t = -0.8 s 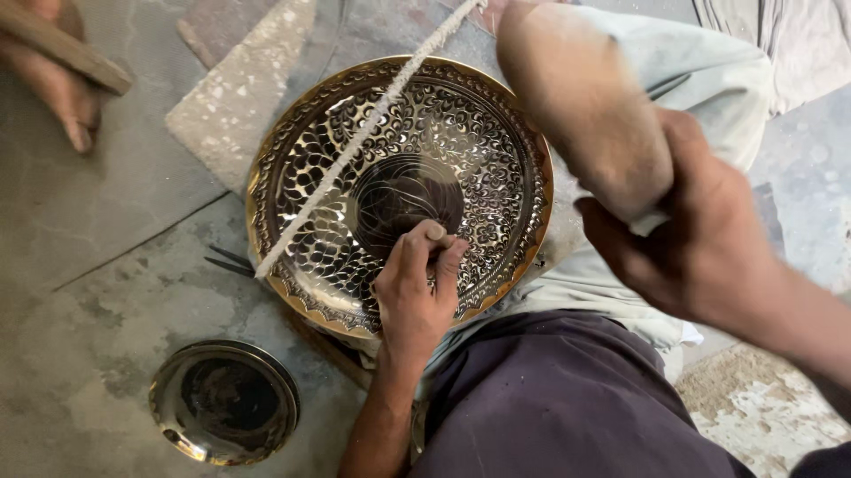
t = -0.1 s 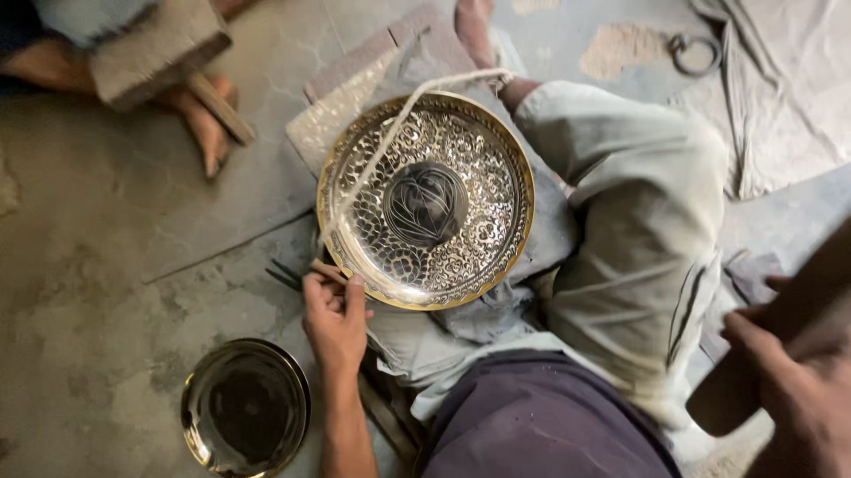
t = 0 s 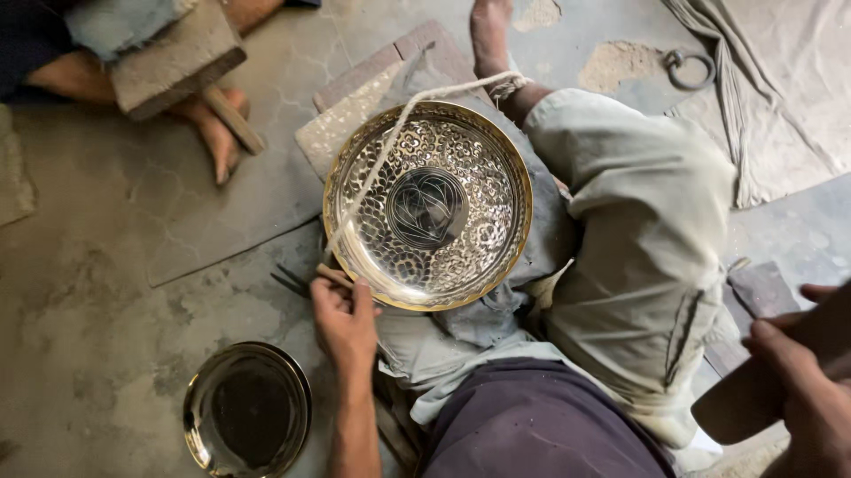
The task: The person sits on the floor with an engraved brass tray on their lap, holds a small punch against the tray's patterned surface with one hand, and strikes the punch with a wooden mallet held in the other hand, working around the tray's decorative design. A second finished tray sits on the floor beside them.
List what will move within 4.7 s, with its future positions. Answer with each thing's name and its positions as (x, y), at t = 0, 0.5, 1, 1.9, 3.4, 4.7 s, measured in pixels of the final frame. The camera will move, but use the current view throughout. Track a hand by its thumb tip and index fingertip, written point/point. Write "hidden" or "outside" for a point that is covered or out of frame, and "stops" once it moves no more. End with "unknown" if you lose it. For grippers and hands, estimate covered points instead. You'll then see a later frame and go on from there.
wooden mallet: (785, 365) (764, 280) (682, 235) (675, 188) (596, 167) (587, 191)
small metal punch: (336, 278) (425, 311) (411, 339) (433, 248) (487, 218) (493, 205)
left hand: (363, 282)/(349, 278) (429, 302)/(415, 295) (427, 341)/(416, 331) (453, 255)/(436, 239) (480, 232)/(485, 205) (477, 225)/(486, 199)
right hand: (764, 335)/(809, 309) (690, 304)/(718, 268) (636, 252)/(672, 232) (640, 232)/(671, 188) (599, 189)/(602, 158) (625, 220)/(617, 176)

